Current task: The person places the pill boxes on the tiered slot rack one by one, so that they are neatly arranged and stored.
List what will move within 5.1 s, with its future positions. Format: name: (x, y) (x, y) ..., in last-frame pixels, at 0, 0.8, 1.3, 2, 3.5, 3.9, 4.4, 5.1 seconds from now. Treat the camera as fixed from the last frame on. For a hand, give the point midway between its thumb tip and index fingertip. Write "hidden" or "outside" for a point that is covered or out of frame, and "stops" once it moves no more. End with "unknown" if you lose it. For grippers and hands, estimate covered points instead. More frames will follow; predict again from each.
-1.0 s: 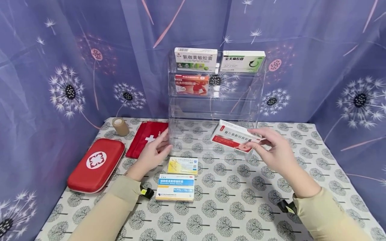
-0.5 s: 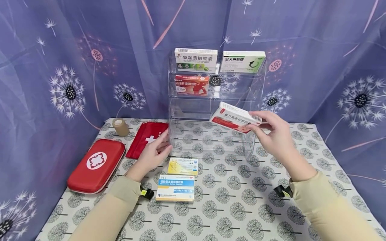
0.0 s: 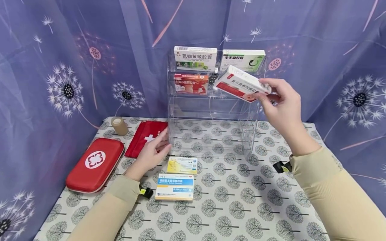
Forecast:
white and red pill box: (241, 84) (240, 72) (237, 79) (234, 83) stops
right hand: (260, 88) (255, 70) (250, 75) (248, 77) (250, 82) (240, 93) (213, 130) (189, 163)

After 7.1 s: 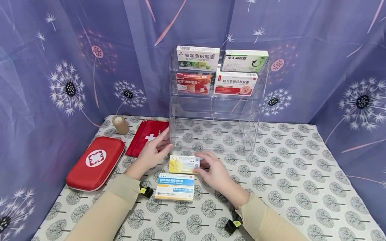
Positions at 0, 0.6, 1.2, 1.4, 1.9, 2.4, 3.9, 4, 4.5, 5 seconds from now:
small yellow and white pill box: (184, 165) (185, 164) (195, 146) (199, 135) (201, 107) (199, 101) (191, 108) stops
right hand: (196, 162) (198, 163) (209, 147) (214, 136) (215, 110) (214, 103) (205, 107) (205, 107) (206, 107) (207, 111)

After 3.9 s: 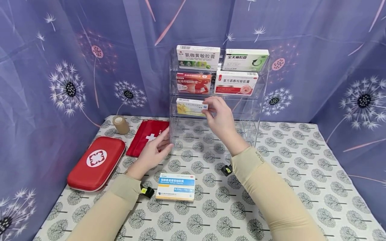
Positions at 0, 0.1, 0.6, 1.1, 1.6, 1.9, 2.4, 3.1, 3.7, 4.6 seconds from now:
right hand: (205, 107) (205, 107) (206, 107) (207, 111) (198, 128) (191, 147) (187, 173) (189, 184) stops

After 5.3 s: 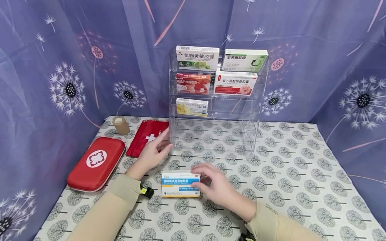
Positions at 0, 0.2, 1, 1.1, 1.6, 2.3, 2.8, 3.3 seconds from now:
blue and white pill box: (181, 185) (183, 181) (220, 126) (226, 119) (240, 100) (240, 98) (234, 105) (231, 107)
right hand: (194, 179) (196, 177) (237, 127) (243, 121) (258, 102) (255, 98) (249, 102) (246, 104)

